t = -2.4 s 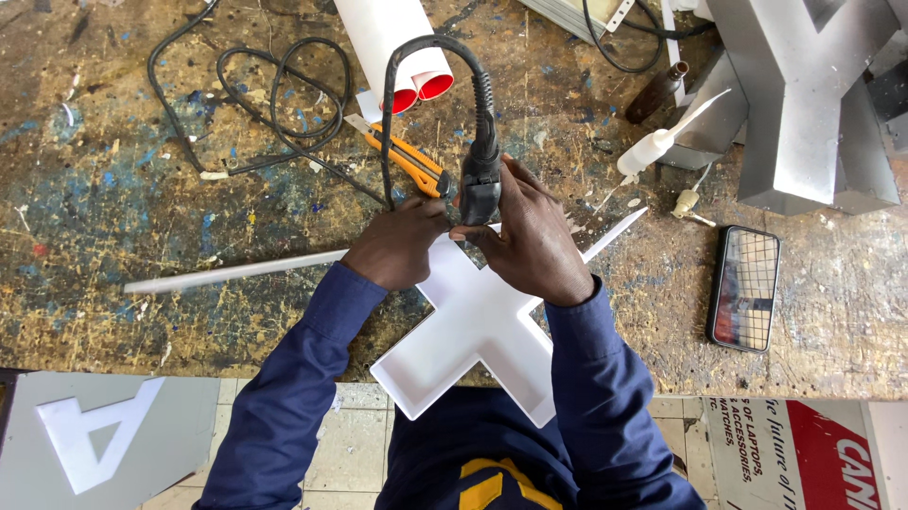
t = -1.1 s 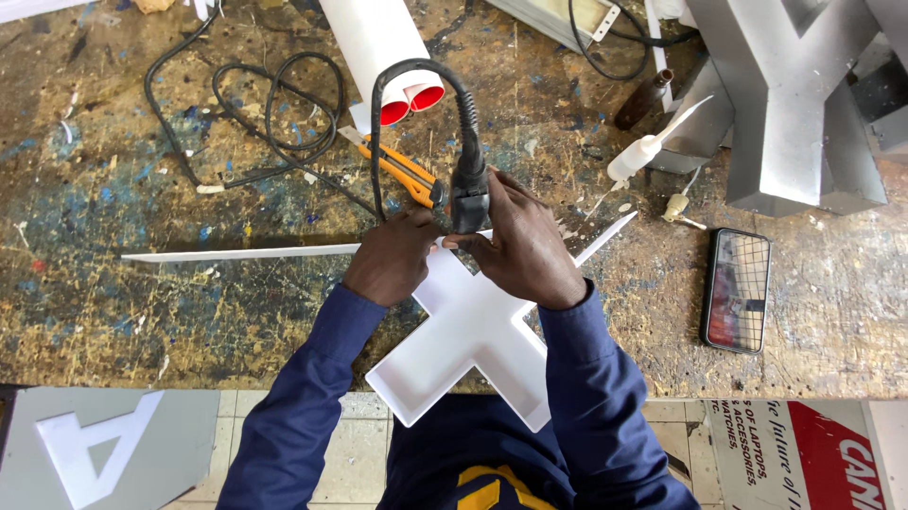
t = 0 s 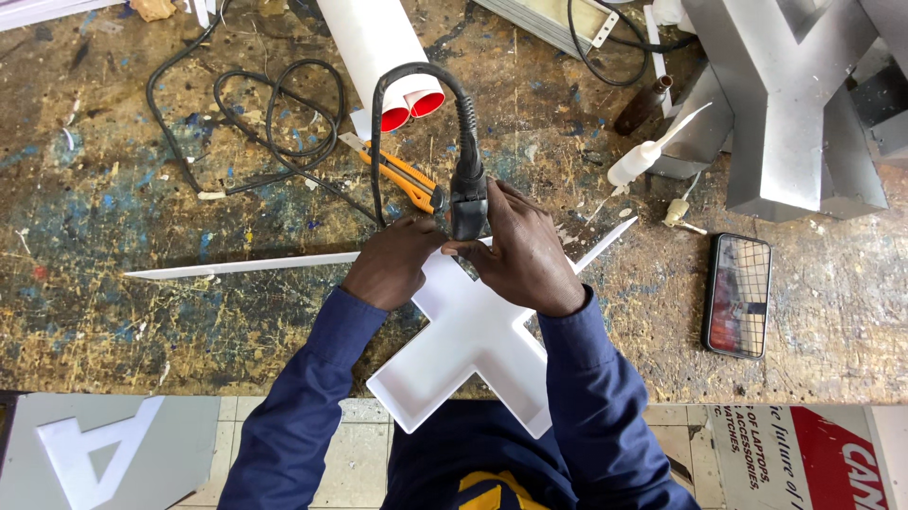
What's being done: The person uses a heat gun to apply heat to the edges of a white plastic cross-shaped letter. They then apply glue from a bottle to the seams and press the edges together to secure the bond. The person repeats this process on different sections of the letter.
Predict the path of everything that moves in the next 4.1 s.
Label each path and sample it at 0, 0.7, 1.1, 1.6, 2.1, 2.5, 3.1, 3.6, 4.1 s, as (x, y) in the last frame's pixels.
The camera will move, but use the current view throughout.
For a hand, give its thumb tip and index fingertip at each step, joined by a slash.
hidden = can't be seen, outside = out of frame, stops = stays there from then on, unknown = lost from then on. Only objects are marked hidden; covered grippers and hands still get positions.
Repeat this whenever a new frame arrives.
black corded heating tongs: (468, 205) (470, 206) (471, 209) (471, 214) (472, 211) (475, 215) (477, 221) (477, 231) (489, 242)
left hand: (409, 262)/(447, 245) (412, 256)/(453, 240) (413, 252)/(451, 242) (423, 247)/(452, 244) (433, 248)/(452, 242) (436, 254)/(449, 249) (438, 258)/(452, 259) (432, 265)/(454, 270) (445, 274)/(453, 277)
right hand: (454, 246)/(468, 198) (450, 247)/(467, 188) (451, 249)/(469, 206) (452, 254)/(468, 219) (446, 252)/(464, 209) (447, 257)/(462, 221) (444, 265)/(461, 231) (440, 273)/(453, 240) (455, 286)/(450, 245)

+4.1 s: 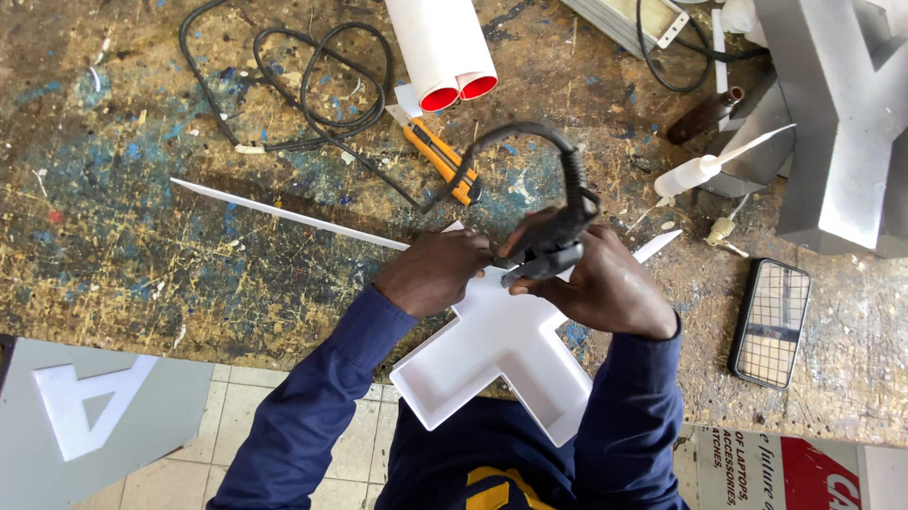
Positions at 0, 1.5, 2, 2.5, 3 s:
white plastic cross-shaped letter: (497, 327) (499, 324) (534, 320) (548, 325) (551, 310)
black corded heating tongs: (549, 245) (609, 211) (653, 193) (675, 204) (678, 225)
left hand: (480, 267)/(487, 272) (486, 281)/(483, 275) (513, 282)/(499, 276) (516, 288)/(512, 286) (515, 292)/(509, 295)
right hand: (506, 286)/(507, 243) (553, 244)/(563, 208) (590, 223)/(607, 202) (611, 235)/(622, 203) (624, 245)/(632, 216)

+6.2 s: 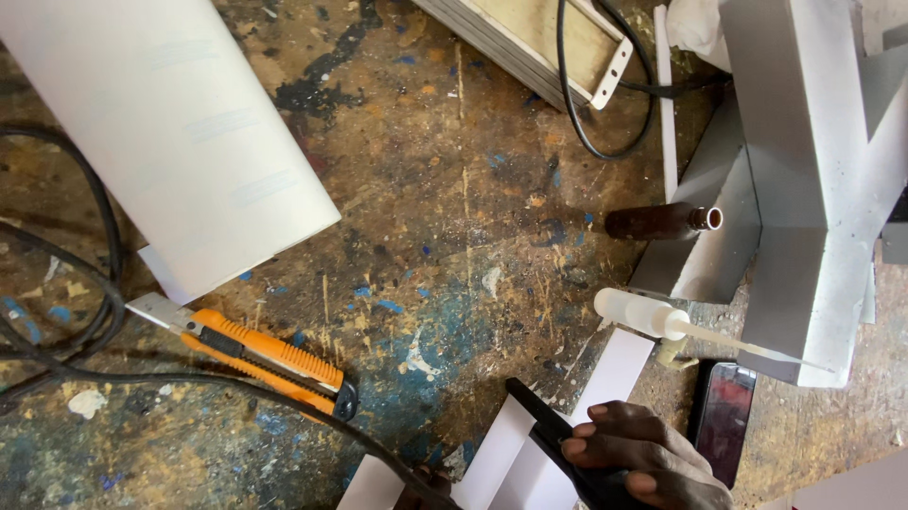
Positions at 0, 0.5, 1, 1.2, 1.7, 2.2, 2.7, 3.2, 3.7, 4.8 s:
black corded heating tongs: (596, 468) (599, 474) (607, 484) (612, 486) (618, 481) (619, 477) (621, 479) (628, 478) (655, 499) (678, 392)
right hand: (656, 509)/(633, 475) outside/(627, 465) outside/(618, 463) outside/(614, 459) outside/(616, 458) outside/(614, 457) outside/(608, 460) outside/(605, 452) outside/(603, 477) outside

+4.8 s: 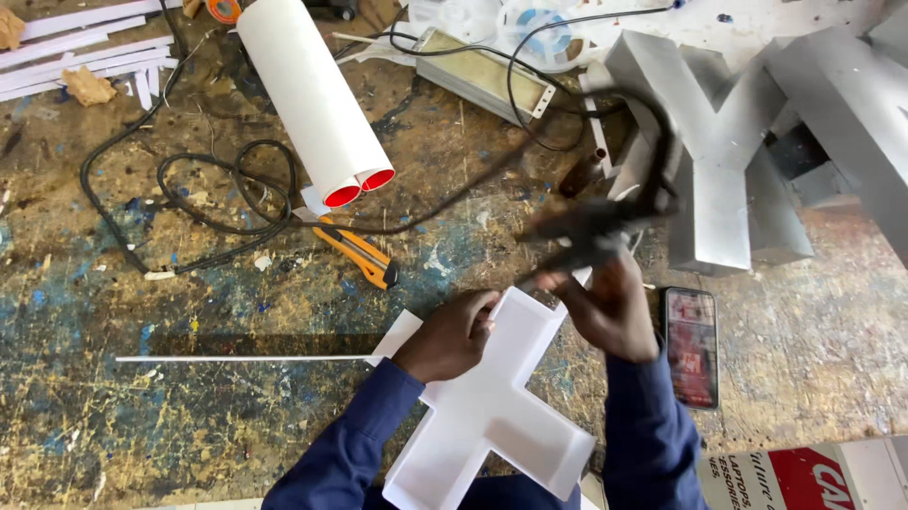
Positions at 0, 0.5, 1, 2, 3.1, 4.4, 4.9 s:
white plastic cross-shaped letter: (482, 397) (482, 395) (495, 365) (498, 347) (502, 318) (499, 368) (488, 383)
black corded heating tongs: (589, 234) (401, 206) stops
left hand: (490, 321)/(500, 296) (492, 322)/(497, 302) (501, 321)/(497, 274) (499, 326)/(502, 305) (495, 316)/(500, 303) (499, 311)/(502, 286) (495, 324)/(496, 292)
right hand: (528, 273)/(537, 249) (493, 259)/(496, 228) (523, 281)/(528, 289) (528, 295)/(513, 280) (526, 291)/(506, 278) (526, 296)/(516, 281) (587, 238)/(614, 219)

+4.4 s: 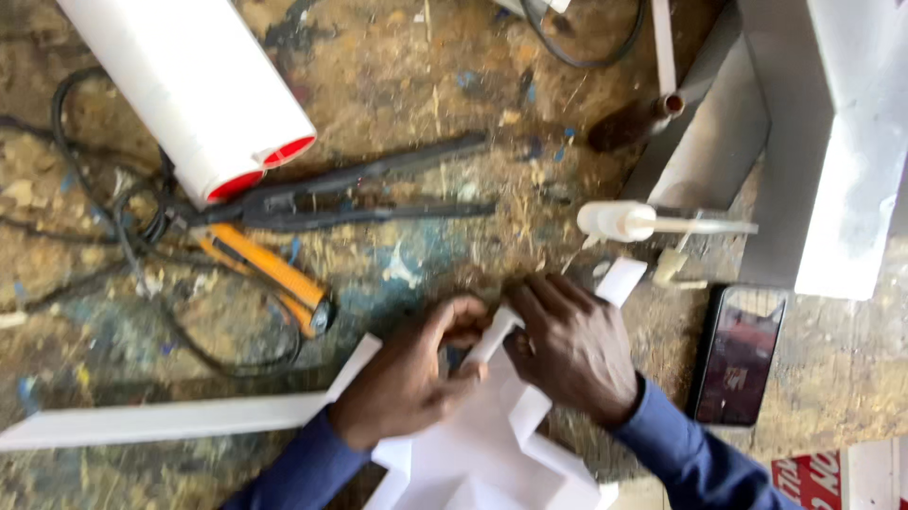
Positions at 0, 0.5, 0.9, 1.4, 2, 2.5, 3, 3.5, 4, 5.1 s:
white plastic cross-shaped letter: (482, 439) (469, 441) (469, 442) (465, 453) (466, 455) (467, 457) (468, 456) (466, 458) (468, 457) (484, 402)
white glue bottle with long nozzle: (616, 221) (616, 221) (644, 237) (610, 464) (590, 464) (574, 454) (574, 457) (576, 464) (634, 448) (522, 220)
left hand: (484, 363)/(490, 308) (479, 366)/(482, 311) (478, 364)/(480, 313) (476, 365)/(476, 332) (477, 368)/(477, 335) (478, 368)/(476, 332) (478, 367)/(471, 331) (478, 367)/(473, 331) (477, 365)/(473, 331) (482, 362)/(476, 346)
right hand: (524, 314)/(511, 295) (625, 280)/(675, 247) (638, 269)/(678, 221) (584, 482)/(630, 471) (569, 477)/(602, 475) (558, 463)/(583, 464) (552, 465)/(580, 462) (559, 475)/(589, 465) (627, 498)/(668, 480) (543, 363)/(550, 341)

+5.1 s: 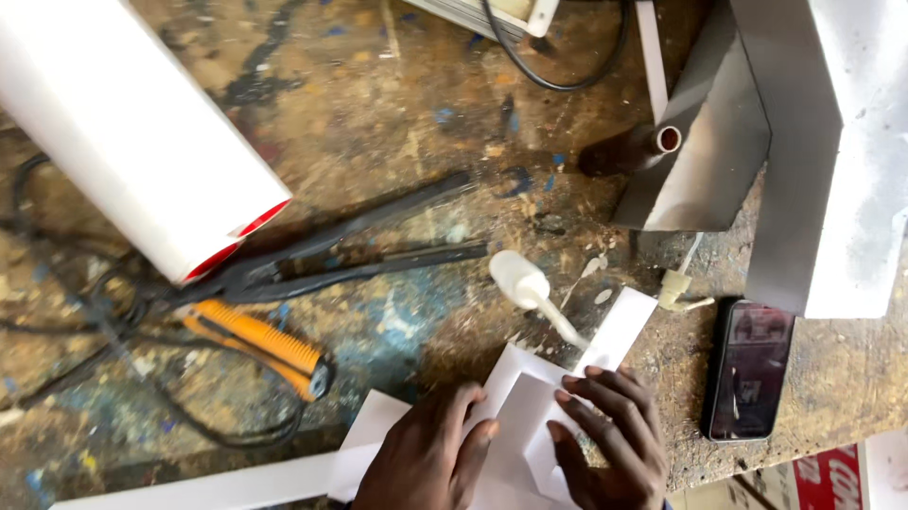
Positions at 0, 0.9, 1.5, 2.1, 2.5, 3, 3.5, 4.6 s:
white plastic cross-shaped letter: (497, 468) (527, 436) (526, 442) (520, 446) (521, 444) (519, 466) (504, 502) (488, 484)
brown glass bottle: (626, 150) (626, 150) (626, 150) (626, 150) (626, 150) (626, 150) (626, 150) (597, 356)
left hand: (491, 422)/(483, 398) (479, 417)/(484, 386) (506, 404)/(496, 375) (500, 402)/(498, 375) (501, 408)/(500, 379) (503, 414)/(495, 367) (487, 411)/(489, 374) (496, 392)/(485, 372)
right hand: (553, 422)/(558, 398) (555, 420)/(549, 401) (561, 420)/(547, 413) (562, 418)/(554, 413) (564, 417)/(557, 415) (566, 420)/(558, 408) (565, 435)/(561, 422) (610, 378)/(606, 366)

